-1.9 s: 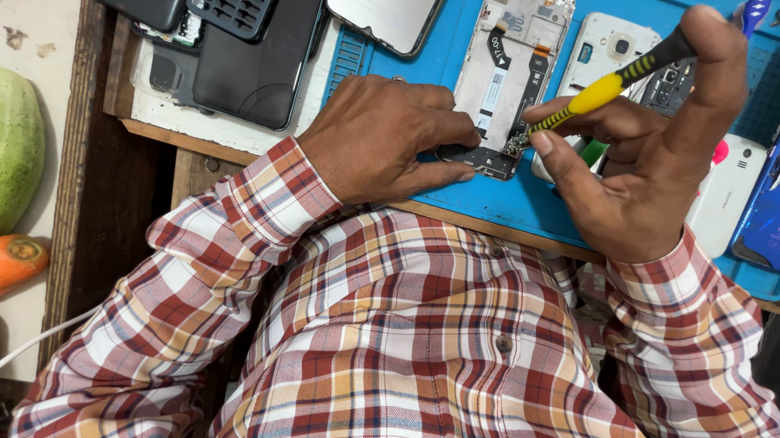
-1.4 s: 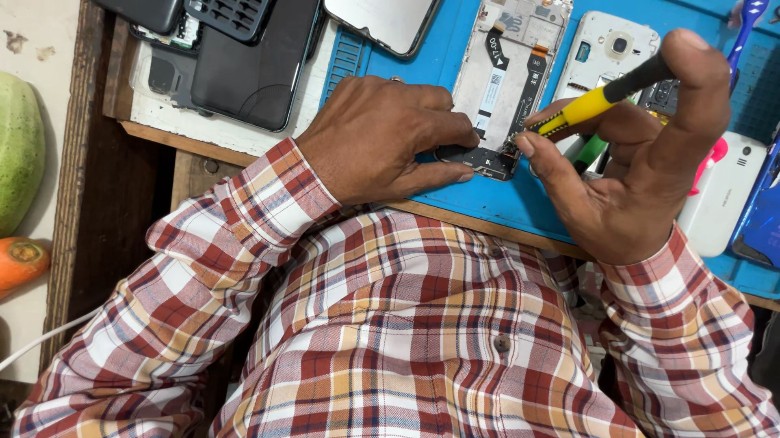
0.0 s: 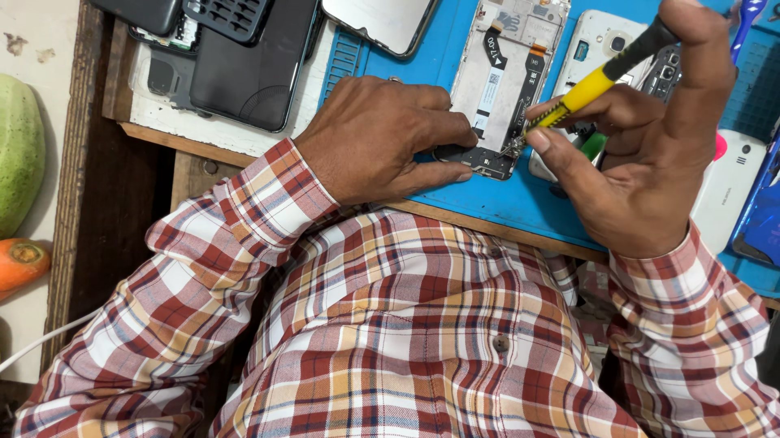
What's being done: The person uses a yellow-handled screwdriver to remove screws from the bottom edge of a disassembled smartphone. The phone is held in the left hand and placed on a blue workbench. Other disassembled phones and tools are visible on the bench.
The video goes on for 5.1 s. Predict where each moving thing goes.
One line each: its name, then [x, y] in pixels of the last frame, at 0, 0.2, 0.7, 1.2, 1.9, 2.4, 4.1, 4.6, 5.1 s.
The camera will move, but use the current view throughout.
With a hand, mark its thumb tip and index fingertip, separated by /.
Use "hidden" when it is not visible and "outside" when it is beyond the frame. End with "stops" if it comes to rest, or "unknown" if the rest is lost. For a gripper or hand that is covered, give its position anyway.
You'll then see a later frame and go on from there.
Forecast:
yellow and black screwdriver: [595, 86] [595, 95] [601, 99] [609, 97] [607, 102] [605, 101] [601, 104] [630, 93] [629, 95]
left hand: [465, 176]/[456, 142] [465, 177]/[458, 143] [467, 177]/[461, 143] [467, 177]/[463, 143] [466, 177]/[459, 143] [466, 178]/[459, 144] [466, 178]/[459, 144] [480, 186]/[476, 143] [495, 174]/[486, 159]
right hand: [550, 134]/[682, 18] [552, 137]/[691, 40] [563, 140]/[689, 73] [570, 141]/[712, 55] [562, 139]/[705, 62] [563, 140]/[703, 66] [564, 142]/[707, 69] [585, 131]/[760, 33] [577, 135]/[748, 31]

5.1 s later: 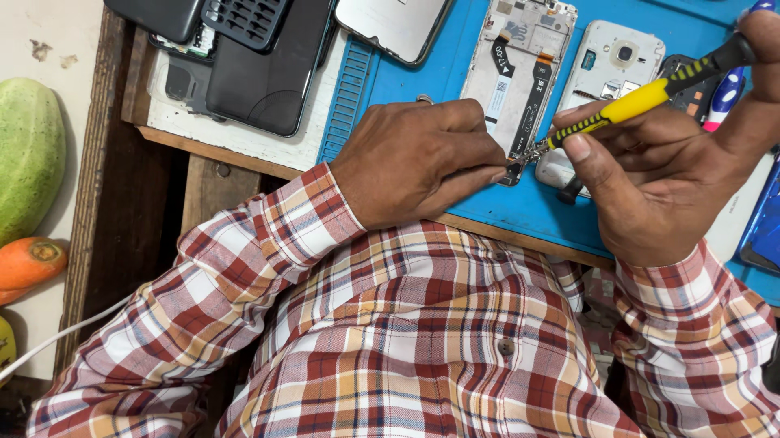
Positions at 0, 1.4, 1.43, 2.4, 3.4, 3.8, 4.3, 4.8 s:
yellow and black screwdriver: [636, 102] [635, 110] [635, 109] [648, 111] [689, 99] [714, 96] [723, 165] [708, 162]
left hand: [503, 179]/[494, 164] [513, 190]/[491, 175] [513, 191]/[492, 174] [513, 173]/[509, 169] [483, 108]/[483, 110] [492, 98]/[493, 109] [500, 127]/[508, 154] [506, 131]/[509, 161]
right hand: [584, 142]/[755, 39] [583, 136]/[730, 31] [584, 135]/[732, 31] [598, 134]/[754, 35] [637, 118]/[767, 54] [655, 114]/[704, 87] [669, 149]/[680, 148] [647, 149]/[662, 150]

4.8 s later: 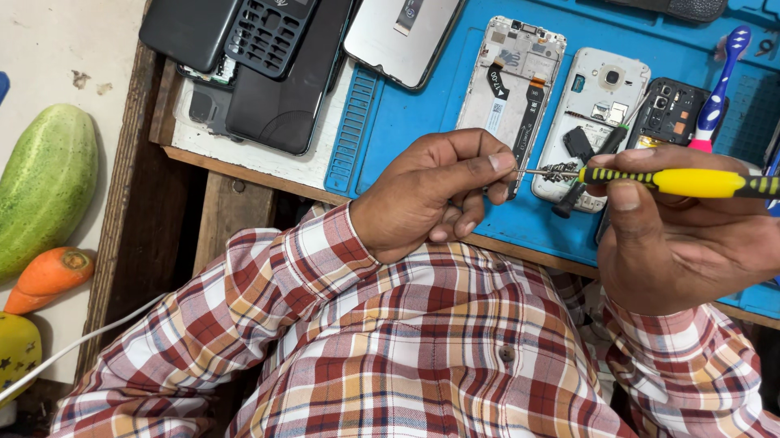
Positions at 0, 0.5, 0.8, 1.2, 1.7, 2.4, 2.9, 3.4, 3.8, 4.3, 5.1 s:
yellow and black screwdriver: [686, 183] [686, 186] [691, 187] [636, 150] [597, 158] [586, 163] [590, 160] [577, 152] [573, 146] [565, 156] [561, 157]
left hand: [502, 155]/[506, 181] [505, 157]/[510, 179] [503, 155]/[511, 176] [482, 183]/[467, 148] [473, 201]/[467, 166] stops
right hand: [630, 171]/[646, 171] [624, 171]/[642, 171] [631, 167]/[650, 165] [600, 172]/[723, 125] [562, 169]/[670, 131] [557, 174]/[655, 138] [560, 172]/[661, 131] [548, 176]/[640, 116] [534, 176]/[635, 115] [525, 182]/[633, 128] [526, 180]/[619, 127]

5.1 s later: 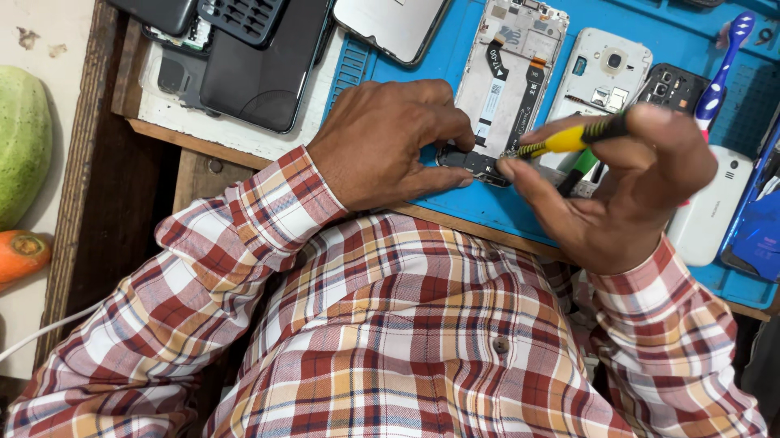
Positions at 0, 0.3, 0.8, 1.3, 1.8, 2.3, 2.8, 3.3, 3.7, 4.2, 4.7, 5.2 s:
yellow and black screwdriver: [570, 139] [586, 126] [580, 125] [584, 123] [584, 127] [587, 136] [586, 130] [591, 123] [587, 135] [587, 130] [584, 147] [747, 107]
left hand: [468, 183]/[459, 144] [468, 182]/[460, 145] [466, 183]/[458, 147] [467, 182]/[459, 145] [465, 184]/[457, 148] [466, 185]/[459, 148] [467, 185]/[459, 148] [466, 185]/[459, 148] [469, 185]/[459, 148] [469, 185]/[460, 149] [469, 187]/[458, 149] [480, 197]/[475, 148]
right hand: [526, 163]/[646, 107] [536, 147]/[655, 70] [531, 156]/[645, 79] [529, 155]/[652, 75] [525, 160]/[648, 91] [536, 153]/[668, 87] [527, 157]/[652, 89] [537, 151]/[656, 98] [535, 162]/[657, 111] [529, 151]/[661, 99] [529, 152]/[659, 132] [698, 116]/[705, 114]

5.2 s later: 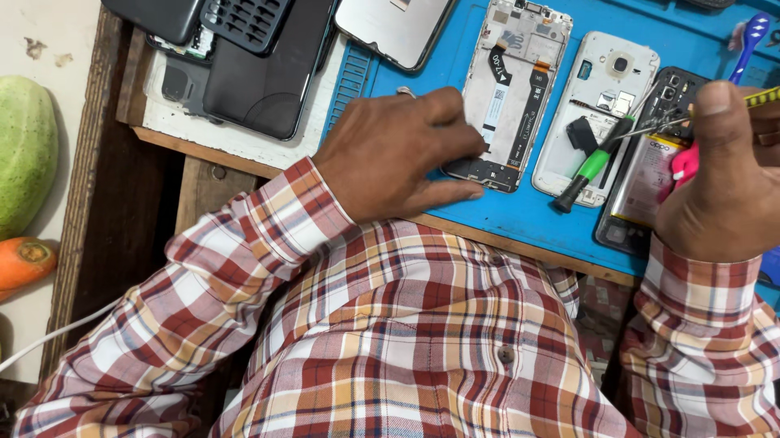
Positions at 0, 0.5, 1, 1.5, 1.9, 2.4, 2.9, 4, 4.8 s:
yellow and black screwdriver: [743, 102] [745, 102] [730, 104] [701, 99] [707, 100] [721, 125] [695, 136] [606, 147] [571, 163]
blue, white and pink toothbrush: [736, 75] [736, 75] [736, 75] [736, 75] [663, 86] [644, 89] stops
left hand: [478, 199]/[472, 151] [476, 192]/[493, 177] [460, 135]/[462, 116] [467, 125]/[455, 115] [476, 125]/[463, 118] [494, 140]/[511, 117] [495, 145]/[507, 124] [453, 182]/[460, 140] [451, 184]/[451, 145]
right hand: [694, 113]/[702, 111] [671, 132]/[691, 121] [649, 127]/[658, 121] [625, 123]/[630, 116] [635, 120]/[632, 122] [641, 144]/[648, 129] [624, 161]/outside [558, 172]/[695, 131] [533, 182]/[627, 140]

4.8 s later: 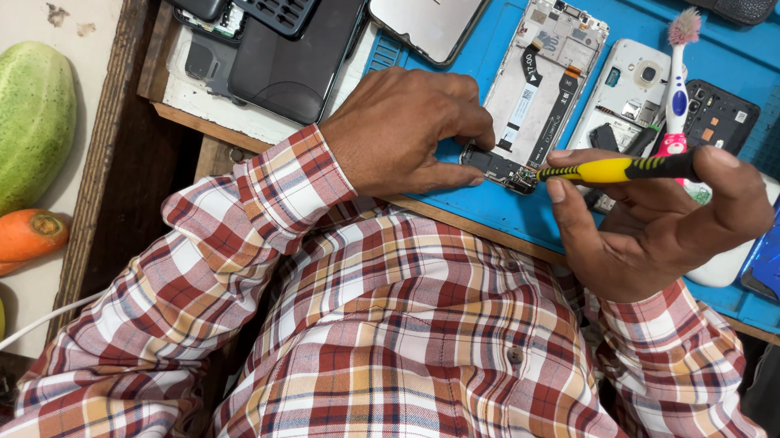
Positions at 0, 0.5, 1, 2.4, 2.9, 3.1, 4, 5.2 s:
yellow and black screwdriver: [609, 170] [609, 177] [604, 182] [612, 187] [601, 182] [596, 172] stops
left hand: [474, 182]/[477, 142] [475, 182]/[478, 144] [475, 182]/[478, 143] [475, 183]/[477, 146] [478, 182]/[477, 146] [475, 183]/[477, 145] [459, 184]/[485, 137] [462, 172]/[476, 133]
right hand: [561, 187]/[682, 152] [560, 186]/[679, 165] [558, 186]/[674, 171] [562, 193]/[687, 186] [557, 189]/[667, 172] [548, 186]/[669, 147] [552, 188]/[685, 147] [551, 179]/[616, 131]

